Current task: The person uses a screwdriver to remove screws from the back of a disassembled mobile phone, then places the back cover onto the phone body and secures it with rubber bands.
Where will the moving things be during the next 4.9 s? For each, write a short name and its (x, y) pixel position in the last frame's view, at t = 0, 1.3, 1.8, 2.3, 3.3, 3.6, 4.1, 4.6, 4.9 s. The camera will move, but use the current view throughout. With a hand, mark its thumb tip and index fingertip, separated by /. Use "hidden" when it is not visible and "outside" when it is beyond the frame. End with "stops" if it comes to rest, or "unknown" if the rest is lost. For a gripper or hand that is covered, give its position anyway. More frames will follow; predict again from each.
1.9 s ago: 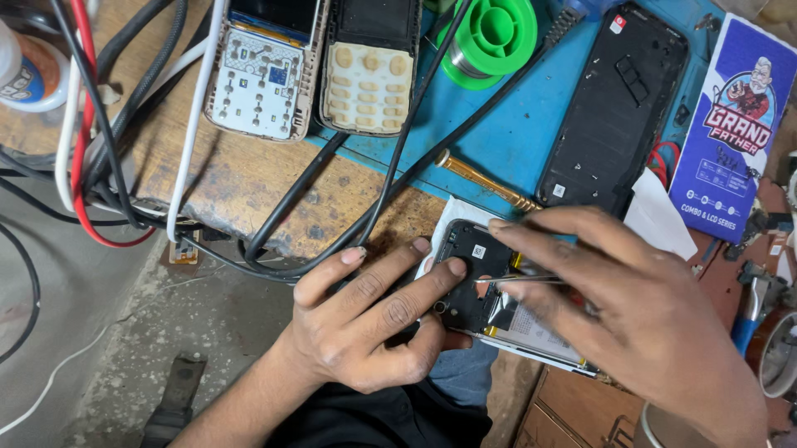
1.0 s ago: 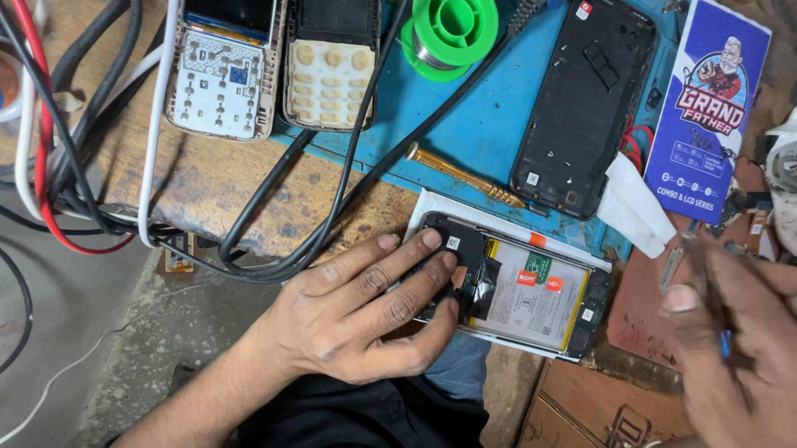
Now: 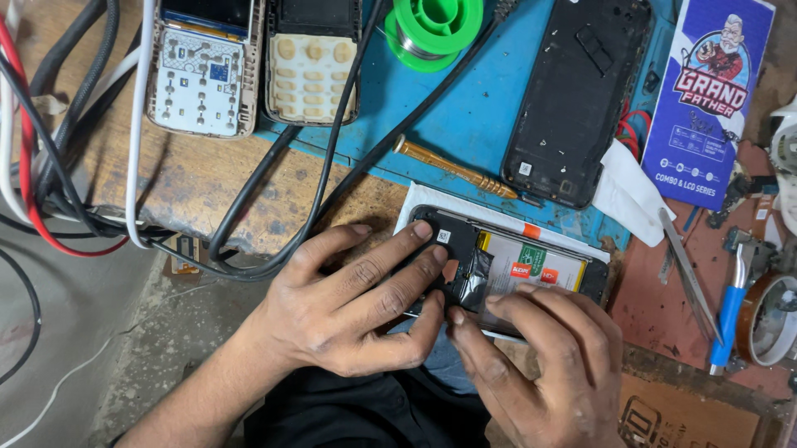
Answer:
gold precision screwdriver: (461, 172) (748, 104) (708, 107) (677, 168) (555, 203) (551, 206) (557, 206) (586, 210) (592, 210)
left hand: (418, 299)/(426, 308) (424, 286)/(424, 296) (427, 286)/(431, 296) (421, 289)/(424, 300) (451, 284)/(411, 247) (443, 278)/(423, 255) (442, 280)/(426, 264) (439, 283)/(421, 271) (438, 281)/(421, 270)
right hand: (455, 342)/(454, 322) (718, 119)/(714, 112) (703, 143)/outside (659, 206)/outside (575, 213)/(641, 162) (566, 211)/(644, 153) (474, 261)/(675, 152) (499, 260)/(718, 172) (502, 261)/(725, 187)

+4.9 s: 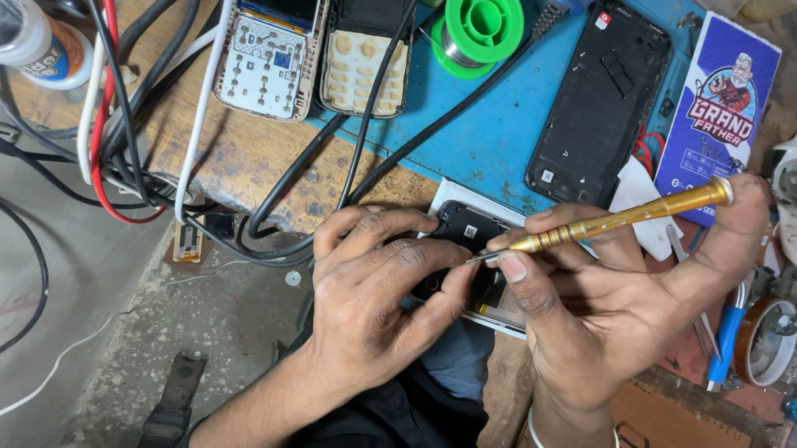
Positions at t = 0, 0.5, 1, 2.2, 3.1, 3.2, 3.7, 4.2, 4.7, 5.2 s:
gold precision screwdriver: (606, 221) (606, 222) (563, 229) (502, 216) (550, 228) (573, 244) (581, 280) (569, 280) (757, 173) (732, 181)
left hand: (472, 268)/(459, 256) (475, 304)/(445, 265) (469, 313)/(428, 289) (462, 317)/(423, 284) (460, 360)/(418, 290) (454, 304)/(423, 255) (449, 308)/(440, 277) (454, 318)/(443, 274) (460, 333)/(443, 286) (466, 333)/(446, 286)
right hand: (527, 257)/(729, 204) (522, 255)/(734, 214) (500, 246)/(644, 250) (475, 237)/(575, 189) (505, 242)/(636, 217) (526, 254)/(676, 242) (528, 290)/(698, 280) (522, 286)/(700, 264) (710, 200)/(730, 186) (681, 193)/outside

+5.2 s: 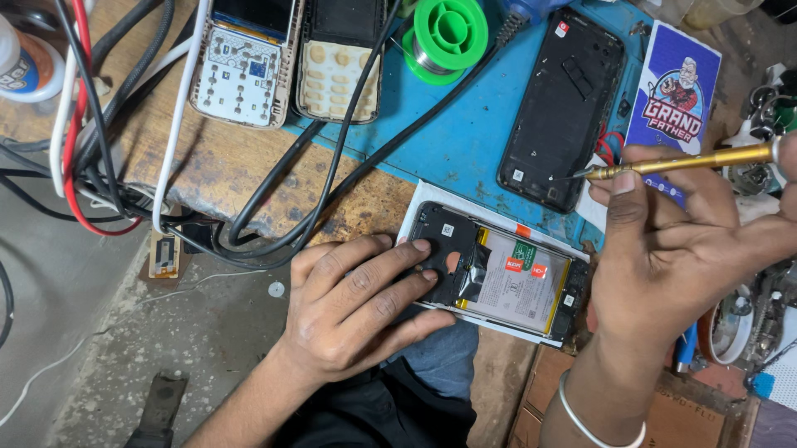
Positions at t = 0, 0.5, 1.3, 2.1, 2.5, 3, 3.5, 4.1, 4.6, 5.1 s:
gold precision screwdriver: (679, 163) (669, 175) (576, 261) (585, 282) (578, 284) (567, 265) (583, 284) (563, 316) stops
left hand: (450, 319)/(428, 275) (452, 333)/(419, 276) (448, 309)/(438, 282) (447, 307)/(441, 280) (446, 301)/(444, 274) (456, 295)/(449, 263) (453, 324)/(440, 274) (441, 314)/(440, 279) (443, 314)/(441, 280) (461, 329)/(440, 279)
right hand: (634, 175)/(756, 163) (642, 202)/(793, 156) (551, 279)/(693, 230) (542, 296)/(672, 280) (535, 294)/(663, 293) (531, 280)/(672, 266) (536, 287)/(694, 291) (519, 306)/(650, 332) (523, 308)/(656, 331) (533, 309)/(660, 331)

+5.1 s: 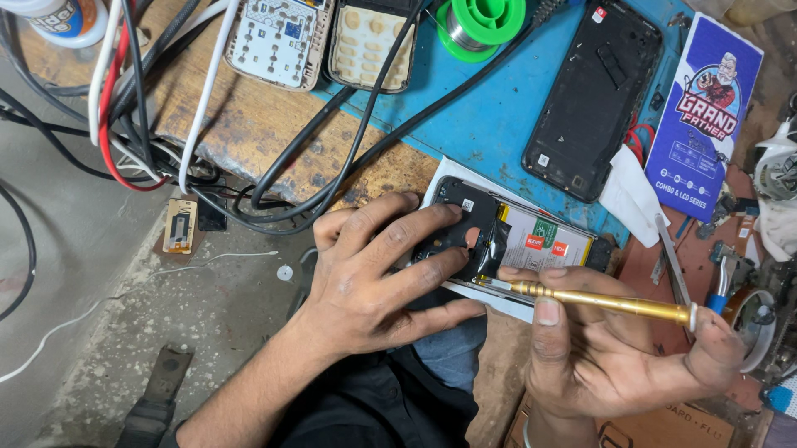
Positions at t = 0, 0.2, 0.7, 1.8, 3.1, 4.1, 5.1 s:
gold precision screwdriver: (589, 300) (591, 302) (591, 302) (554, 306) (560, 293) (562, 291) (711, 234)
left hand: (479, 309)/(463, 256) (480, 310)/(463, 254) (482, 306)/(463, 254) (448, 270)/(462, 265) (465, 336)/(459, 266) (484, 300)/(484, 265) (470, 307)/(471, 255)
right hand: (552, 295)/(687, 317) (552, 299)/(689, 322) (552, 300)/(688, 324) (611, 305)/(550, 253) (537, 298)/(634, 279) (535, 293)/(636, 273) (592, 234)/(762, 195)

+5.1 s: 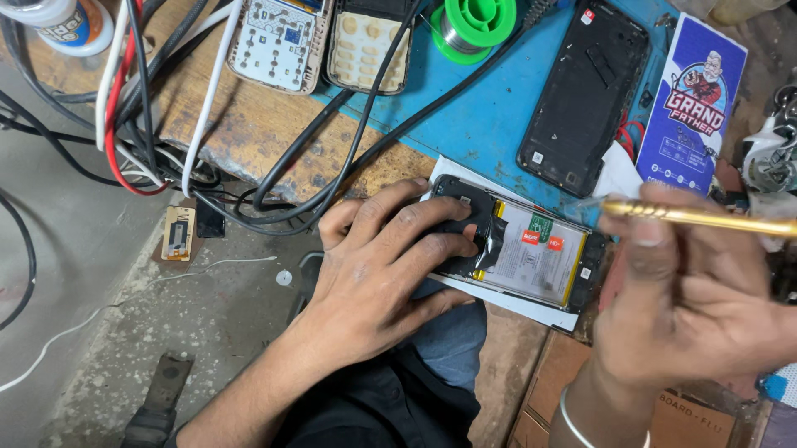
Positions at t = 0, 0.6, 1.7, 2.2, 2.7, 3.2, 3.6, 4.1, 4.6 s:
gold precision screwdriver: (697, 218) (672, 107) (570, 227) (586, 242) (594, 255) (579, 284) (551, 293) (516, 295) (521, 284)
left hand: (466, 301)/(465, 249) (461, 300)/(467, 250) (469, 292)/(461, 253) (464, 284)/(457, 263) (464, 280)/(457, 260) (456, 296)/(444, 246) (454, 294)/(437, 250) (449, 291)/(436, 246) (449, 289)/(436, 249)
right hand: (582, 223)/(743, 177) (641, 126)/(785, 86) (575, 230)/(650, 191) (579, 253)/(683, 220) (570, 261)/(698, 245) (527, 282)/(666, 289) (501, 283)/(628, 302) (486, 300)/(558, 277) (486, 297)/(577, 255)

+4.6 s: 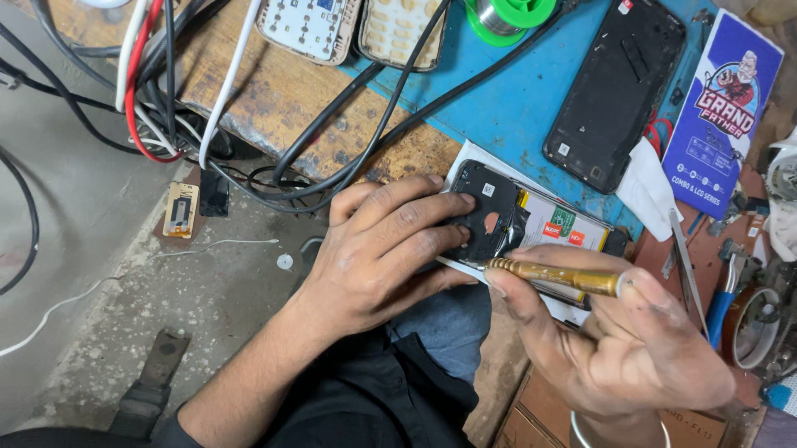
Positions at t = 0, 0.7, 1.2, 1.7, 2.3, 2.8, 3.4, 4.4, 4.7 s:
gold precision screwdriver: (548, 274) (545, 267) (548, 263) (557, 264) (569, 257) (732, 23) (702, 13) (617, 259) (617, 266)
left hand: (466, 278)/(457, 237) (464, 277)/(456, 233) (467, 274)/(477, 251) (466, 273)/(471, 252) (478, 296)/(476, 233) (475, 288)/(474, 240) (481, 278)/(477, 236) (485, 275)/(469, 250) (484, 270)/(470, 248)
right hand: (506, 286)/(614, 245) (511, 275)/(622, 226) (530, 277)/(610, 219) (533, 274)/(636, 227) (530, 267)/(665, 229) (733, 38)/(742, 17) (727, 28)/outside (574, 272)/(745, 264) (565, 269)/(724, 274)

